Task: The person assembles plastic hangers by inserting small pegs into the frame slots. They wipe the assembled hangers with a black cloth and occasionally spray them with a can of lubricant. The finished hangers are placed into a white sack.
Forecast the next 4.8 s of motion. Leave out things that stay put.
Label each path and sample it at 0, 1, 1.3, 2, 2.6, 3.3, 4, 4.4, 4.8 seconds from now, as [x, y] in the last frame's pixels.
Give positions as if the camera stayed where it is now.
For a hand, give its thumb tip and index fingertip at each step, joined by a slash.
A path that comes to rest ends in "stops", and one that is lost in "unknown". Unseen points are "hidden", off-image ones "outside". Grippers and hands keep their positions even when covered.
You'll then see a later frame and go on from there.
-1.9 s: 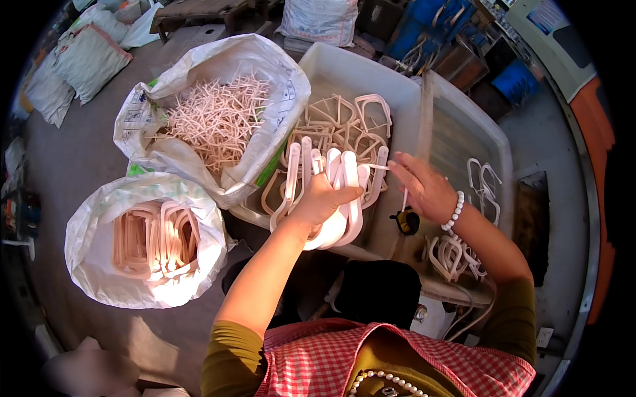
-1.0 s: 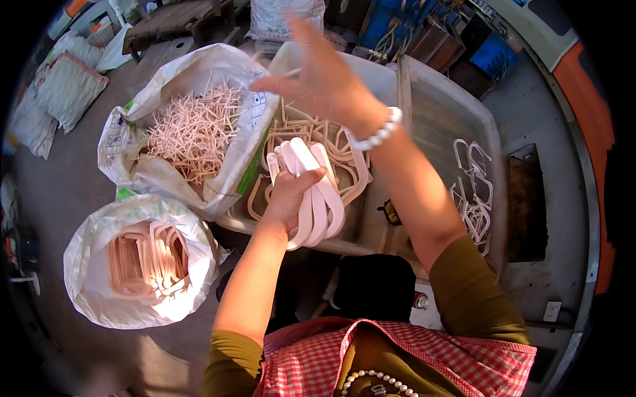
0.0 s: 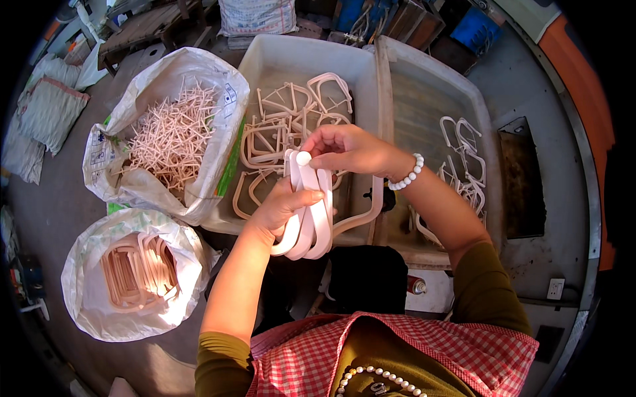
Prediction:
bundle of pink plastic hangers: [310, 205] [299, 215] [297, 216] [314, 213] [310, 222] [308, 225] [307, 213] [312, 220] [322, 221]
black and yellow cloth: [388, 199] [388, 199] [388, 199] [385, 191] [322, 172] [326, 183] [385, 163] [406, 170] [365, 149]
left hand: [319, 196]/[326, 173] [309, 203]/[317, 184] [306, 207]/[316, 186] [325, 197]/[324, 187] [327, 203]/[326, 198] [324, 214]/[324, 209] [321, 205]/[322, 191] [334, 225]/[335, 209] [340, 222]/[339, 207]
right hand: [316, 163]/[308, 156] [306, 168]/[294, 160] [302, 170]/[298, 167] [382, 185]/[384, 178] [316, 177]/[317, 163] [317, 186]/[319, 174] [391, 154]/[392, 151] [424, 162]/[410, 154] [375, 147]/[359, 142]

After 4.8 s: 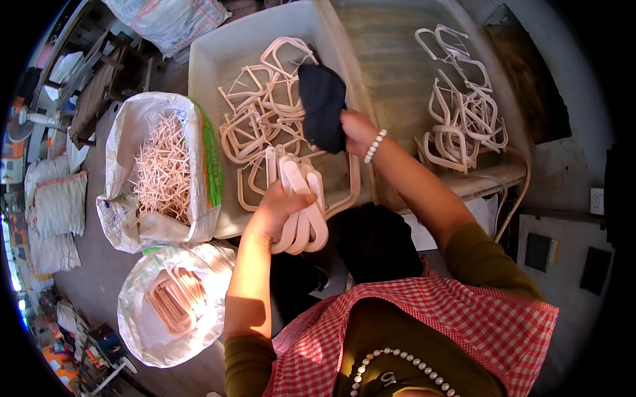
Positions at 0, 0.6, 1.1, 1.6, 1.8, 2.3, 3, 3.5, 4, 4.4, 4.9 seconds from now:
bundle of pink plastic hangers: [298, 202] [304, 200] [322, 206] [290, 201] [298, 225] [277, 259] [218, 291] [192, 350] [223, 373] [144, 391] [161, 330]
black and yellow cloth: [322, 106] [334, 126] [360, 116] [358, 126] stops
left hand: [314, 199]/[314, 180] [315, 199]/[313, 182] [299, 191]/[296, 177] [276, 165]/[283, 159] [290, 186]/[298, 177] [277, 213]/[276, 202] [220, 252]/[212, 231] [149, 318]/[164, 293] [245, 392]/[237, 356] [154, 333]/[148, 326] [202, 285]/[203, 281]
right hand: [332, 99]/[313, 101] [329, 119]/[316, 118] [363, 105]/[371, 105] [297, 160]/[286, 154] [305, 211]/[285, 195] [305, 223]/[300, 218] [276, 265]/[269, 247] [256, 277]/[238, 283] [250, 277]/[240, 285] [206, 259]/[186, 231] [208, 260]/[208, 249]

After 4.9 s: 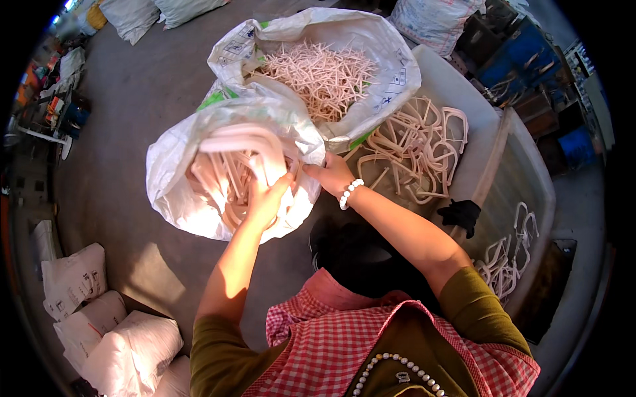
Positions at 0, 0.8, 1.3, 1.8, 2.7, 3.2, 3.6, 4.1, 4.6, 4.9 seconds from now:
bundle of pink plastic hangers: [243, 162] [272, 165] [274, 174] [261, 180] [245, 178] [245, 178] [245, 178] [252, 193] [256, 190] [257, 191]
white sack of stacked hangers: [235, 167] [233, 183] [240, 184] [225, 190] [222, 158] [228, 158] [230, 169] [229, 183] [230, 189] [231, 189]
left hand: [290, 177]/[290, 175] [309, 174]/[294, 164] [300, 180]/[290, 164] [297, 190]/[282, 152] [178, 185]/[167, 180] [166, 183]/[158, 182] [205, 192]/[174, 175] [225, 224]/[224, 221] [235, 223]/[237, 221] [224, 207]/[228, 198]
right hand: [307, 168]/[309, 161] [301, 198]/[305, 197] [326, 175]/[340, 172] [301, 161]/[306, 153] [278, 104]/[293, 96] [303, 109]/[311, 109] [307, 133]/[318, 119] [315, 148]/[319, 132] [309, 152]/[313, 137] [313, 152]/[317, 137]

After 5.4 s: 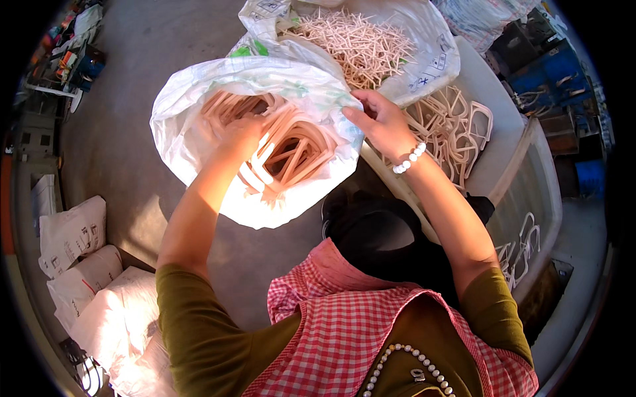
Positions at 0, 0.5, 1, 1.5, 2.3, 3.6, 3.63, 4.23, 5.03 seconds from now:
bundle of pink plastic hangers: [290, 149] [301, 129] [287, 125] [289, 133] [289, 133] [289, 133] [289, 133] [289, 133] hidden
white sack of stacked hangers: [257, 141] [256, 118] [257, 117] [252, 124] [257, 103] [259, 114] [256, 106] [246, 90] [232, 112]
left hand: [259, 131]/[259, 123] [280, 126]/[277, 100] [309, 143]/[316, 121] [219, 168]/[204, 162] [187, 135]/[194, 127] [181, 117]/[182, 118] [171, 110]/[172, 111] [163, 91]/[157, 85] [395, 152]/[393, 150]
right hand: [346, 111]/[349, 100] [342, 68]/[346, 61] [325, 59]/[332, 55] [315, 73]/[325, 60] [354, 74]/[356, 71] [318, 74]/[343, 61] [315, 60]/[337, 54] [330, 49]/[342, 37] [426, 198]/[427, 196]

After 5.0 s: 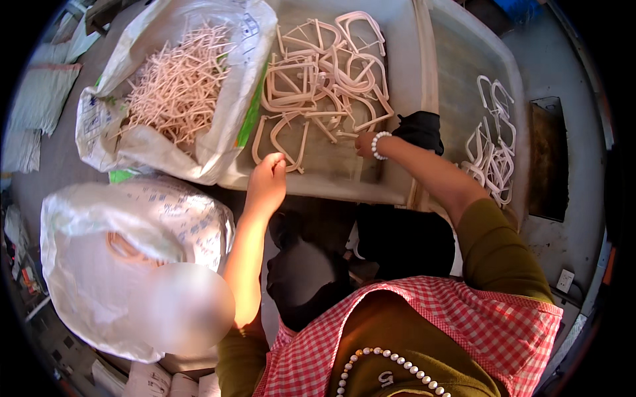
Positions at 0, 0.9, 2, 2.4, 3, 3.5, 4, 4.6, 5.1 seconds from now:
pink plastic hanger: [282, 141] [295, 134] [290, 121] [290, 121] [308, 147] [349, 133] [377, 126] [395, 127] [430, 104]
pink plastic hanger: hidden [368, 119] [359, 113] [359, 113] [357, 109] [369, 134] [382, 138] [392, 108] [379, 100]
small bunch of pink plastic hangers: hidden hidden hidden hidden [288, 132] [288, 132] [283, 135] [298, 129] [322, 147]
left hand: [280, 162]/[280, 158] [287, 131]/[284, 134] [286, 135]/[285, 136] [297, 140]/[292, 139] [324, 171]/[324, 168] [344, 162]/[338, 151] [287, 144]/[283, 133] [270, 132]/[272, 133] [314, 119]/[315, 121]
right hand: [361, 153]/[361, 149] [381, 89]/[378, 103] [324, 163]/[329, 153] [343, 157]/[354, 150] [339, 129]/[340, 132] [363, 108]/[342, 120] [384, 107]/[369, 108] [409, 113]/[389, 118] [415, 107]/[391, 120]

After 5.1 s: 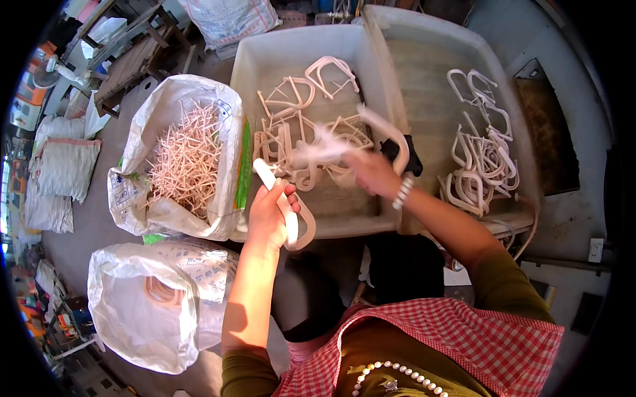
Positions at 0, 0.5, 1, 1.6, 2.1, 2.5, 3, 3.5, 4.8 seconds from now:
small bunch of pink plastic hangers: [285, 201] [322, 200] [310, 205] [286, 229] [276, 230] [263, 231] [280, 224] [284, 220] [276, 211]
pink plastic hanger: hidden hidden hidden hidden [320, 178] [320, 136] [328, 157] [302, 215] hidden
pink plastic hanger: hidden hidden hidden hidden hidden hidden hidden [318, 159] [299, 161]
left hand: [277, 180]/[281, 181] [296, 174]/[320, 170] [320, 190]/[318, 173] [265, 231]/[276, 211] [244, 217]/[259, 210] [271, 218]/[271, 213] [281, 200]/[285, 197] [288, 213]/[286, 209] [278, 187]/[272, 177]
right hand: [358, 144]/[347, 160] [332, 212]/[328, 186] [336, 200]/[328, 192] [340, 216]/[321, 205] [343, 176]/[350, 178] [328, 131]/[331, 137] [329, 150]/[331, 166] [317, 163]/[319, 156] [298, 155]/[298, 161]

